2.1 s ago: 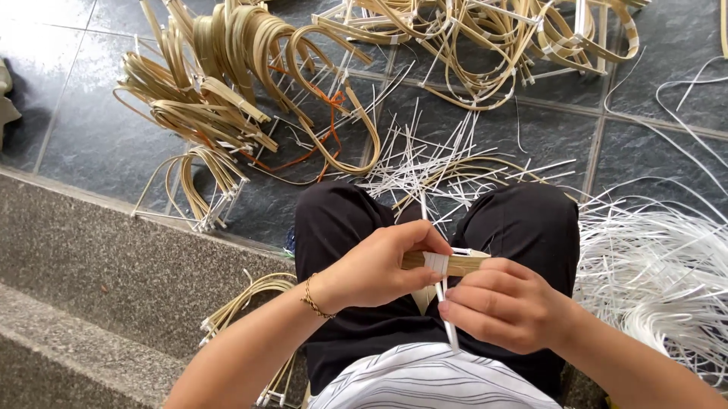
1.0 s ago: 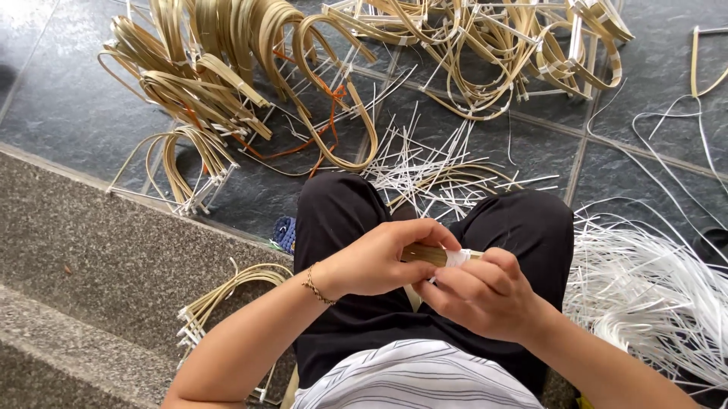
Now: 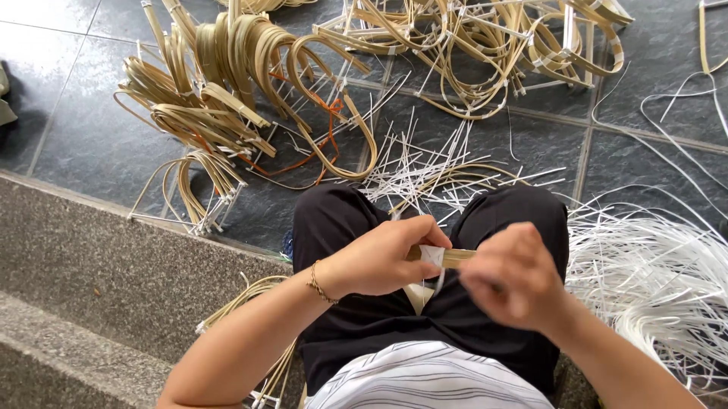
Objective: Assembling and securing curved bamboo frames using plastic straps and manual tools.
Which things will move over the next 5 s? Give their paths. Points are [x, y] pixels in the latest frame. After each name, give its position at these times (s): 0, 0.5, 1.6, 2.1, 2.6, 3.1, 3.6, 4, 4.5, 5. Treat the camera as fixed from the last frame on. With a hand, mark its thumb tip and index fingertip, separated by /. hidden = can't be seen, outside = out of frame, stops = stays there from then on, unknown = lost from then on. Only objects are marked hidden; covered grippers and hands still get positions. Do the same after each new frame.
curved bamboo frame with white crossbars: [447, 258] [457, 256] [429, 268] [423, 261] [453, 258] [437, 256] [453, 210] [453, 262] [448, 273] [498, 252]
white plastic strap: [439, 276] [537, 199] [541, 241] [511, 189] [446, 286] [433, 320] [529, 193] [557, 290] [445, 240] [406, 242]
left hand: [437, 273]/[443, 250] [451, 276]/[448, 243] [458, 288]/[432, 255] [452, 274]/[429, 240] [437, 254]/[423, 227] [449, 256]/[442, 248] [476, 266]/[445, 233] [448, 282]/[453, 243] [433, 258]/[460, 234] [404, 235]/[408, 229]
right hand: [463, 266]/[463, 265] [596, 161]/[584, 164] [452, 251]/[448, 241] [450, 245]/[445, 234] [455, 301]/[450, 291] [439, 290]/[431, 281] [509, 211]/[492, 207] [510, 264]/[489, 242] [523, 273]/[495, 269] [405, 236]/[388, 212]

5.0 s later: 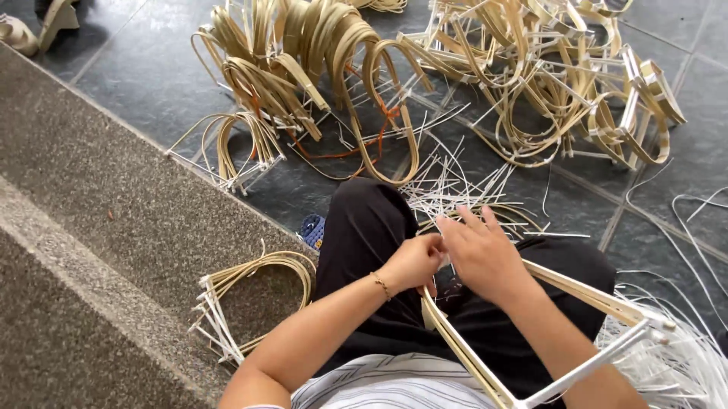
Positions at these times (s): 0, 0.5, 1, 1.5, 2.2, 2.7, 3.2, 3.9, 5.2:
curved bamboo frame with white crossbars: [535, 295] [495, 239] [536, 267] [527, 261] [496, 239] [506, 246] [552, 283] [525, 253] [471, 246]
white plastic strap: [444, 259] [535, 238] [495, 260] [471, 273] [473, 292] [519, 272] [505, 270] [474, 275] [512, 272]
left hand: [445, 252]/[448, 248] [436, 254]/[442, 251] [460, 272]/[464, 269] [468, 276]/[469, 276] [463, 274]/[471, 275] [479, 278]/[483, 274] [470, 269]/[473, 267] [467, 273]/[472, 275] [468, 268]/[470, 266]
right hand: [452, 252]/[444, 224] [610, 247]/[619, 259] [482, 293]/[491, 284] [474, 306]/[480, 297] [502, 298]/[488, 278] [529, 291]/[542, 281] [518, 282]/[518, 272] [543, 276]/[547, 259] [590, 307]/[573, 319]

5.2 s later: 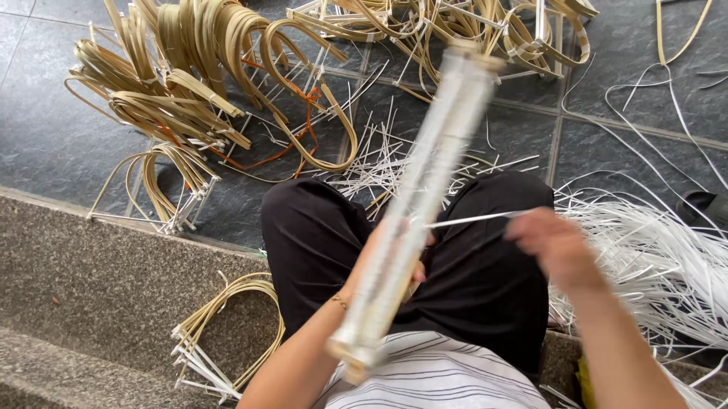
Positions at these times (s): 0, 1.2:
curved bamboo frame with white crossbars: [415, 210] [393, 158]
white plastic strap: [466, 219] [470, 243]
left hand: [418, 233]/[421, 230] [415, 233]/[434, 222]
right hand: [544, 227]/[533, 244] outside/[523, 379]

